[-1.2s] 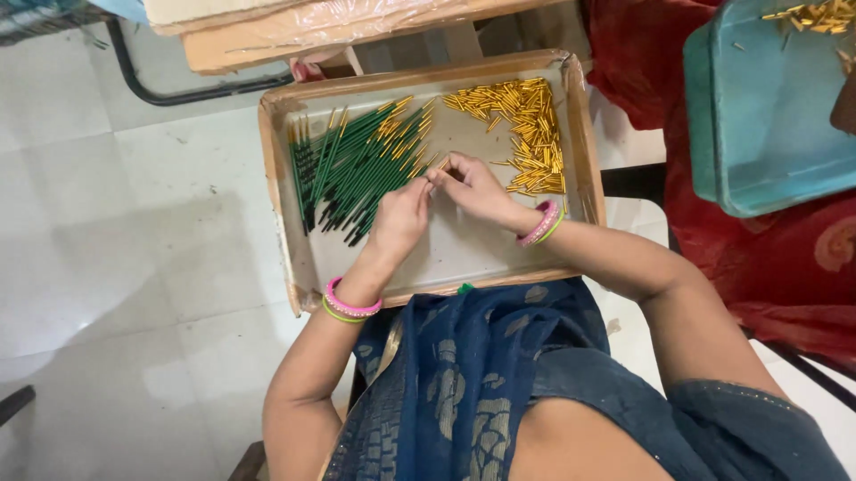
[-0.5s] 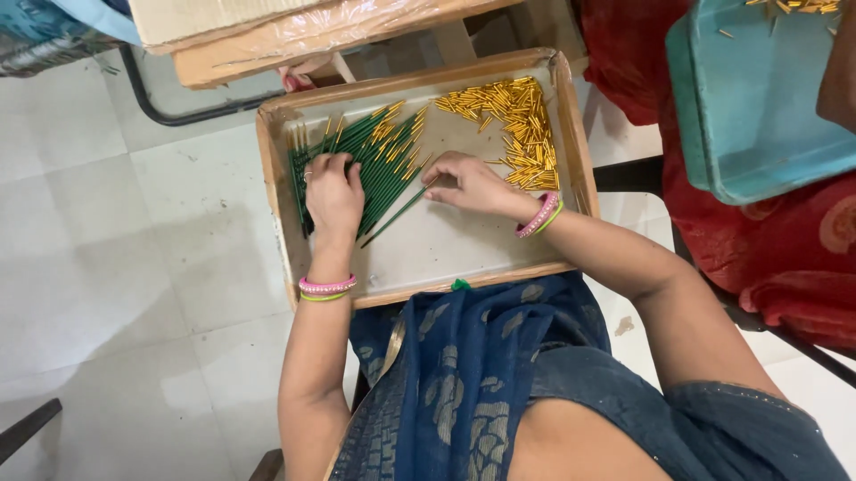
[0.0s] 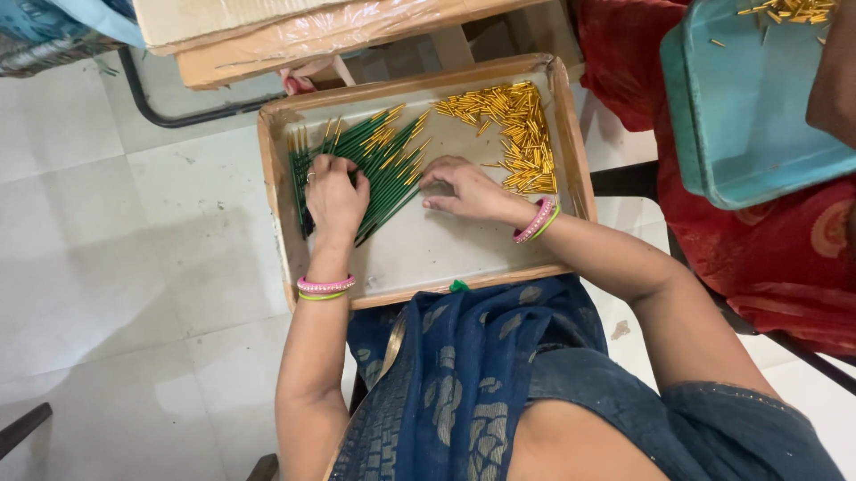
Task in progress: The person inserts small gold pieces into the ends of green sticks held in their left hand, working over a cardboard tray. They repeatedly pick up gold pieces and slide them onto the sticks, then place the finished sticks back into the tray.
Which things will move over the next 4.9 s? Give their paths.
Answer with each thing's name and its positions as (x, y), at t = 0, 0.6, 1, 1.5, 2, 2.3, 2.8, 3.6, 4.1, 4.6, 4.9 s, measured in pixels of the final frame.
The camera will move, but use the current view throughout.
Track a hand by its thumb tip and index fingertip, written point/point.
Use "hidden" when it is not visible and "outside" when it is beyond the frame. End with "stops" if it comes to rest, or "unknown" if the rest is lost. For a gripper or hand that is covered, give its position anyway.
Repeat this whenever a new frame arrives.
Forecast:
green stick with gold tip: hidden hidden hidden hidden (385, 173) (397, 189) (416, 191) (420, 178) (427, 188) (413, 188) (403, 193)
left hand: (358, 175)/(351, 171) (349, 161)/(342, 153) (356, 149)/(354, 140) (367, 146)/(363, 143) (396, 160)/(392, 154) (418, 191)/(420, 184) (414, 195)/(427, 190) (413, 189)/(413, 176) (414, 201)/(431, 200) (408, 203)/(415, 198) (399, 207)/(403, 200)
right hand: (428, 207)/(425, 189) (428, 207)/(425, 188) (430, 210)/(427, 190) (429, 209)/(426, 188) (430, 184)/(422, 154) (431, 190)/(420, 180) (442, 165)/(431, 167) (440, 154)/(441, 161) (443, 171)/(438, 172) (454, 143)/(445, 139) (440, 167)/(429, 159)

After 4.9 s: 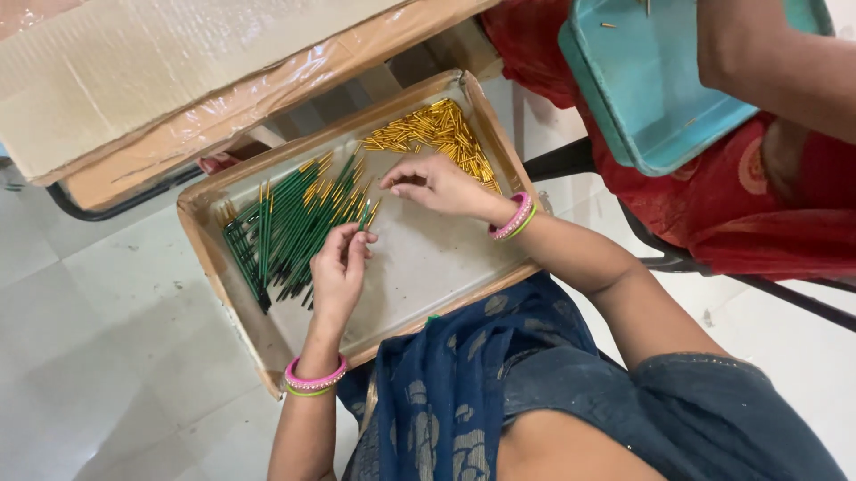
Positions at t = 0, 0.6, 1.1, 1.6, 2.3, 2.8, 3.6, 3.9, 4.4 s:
green stick with gold tip: (362, 222) (370, 228) (375, 227) (374, 220) (379, 221) (382, 218) hidden hidden hidden
small gold piece: hidden hidden hidden (396, 182) (392, 204) (390, 201) hidden hidden hidden
pile of green sticks: (300, 224) (300, 224) (300, 224) (300, 224) (300, 224) (300, 224) (300, 224) (346, 224) (302, 281)
left hand: (361, 236)/(364, 228) (370, 238)/(371, 231) (372, 238)/(371, 228) (368, 234)/(372, 226) (374, 234)/(375, 219) (377, 229)/(390, 223) (308, 187)/(299, 182) (308, 184)/(284, 166) (314, 215)/(311, 210)
right hand: (395, 191)/(383, 185) (443, 152)/(424, 140) (437, 178)/(424, 153) (403, 180)/(393, 179) (393, 203)/(390, 206) (394, 197)/(393, 201) (386, 254)/(382, 243) (385, 259)/(380, 248) (387, 266)/(370, 241)

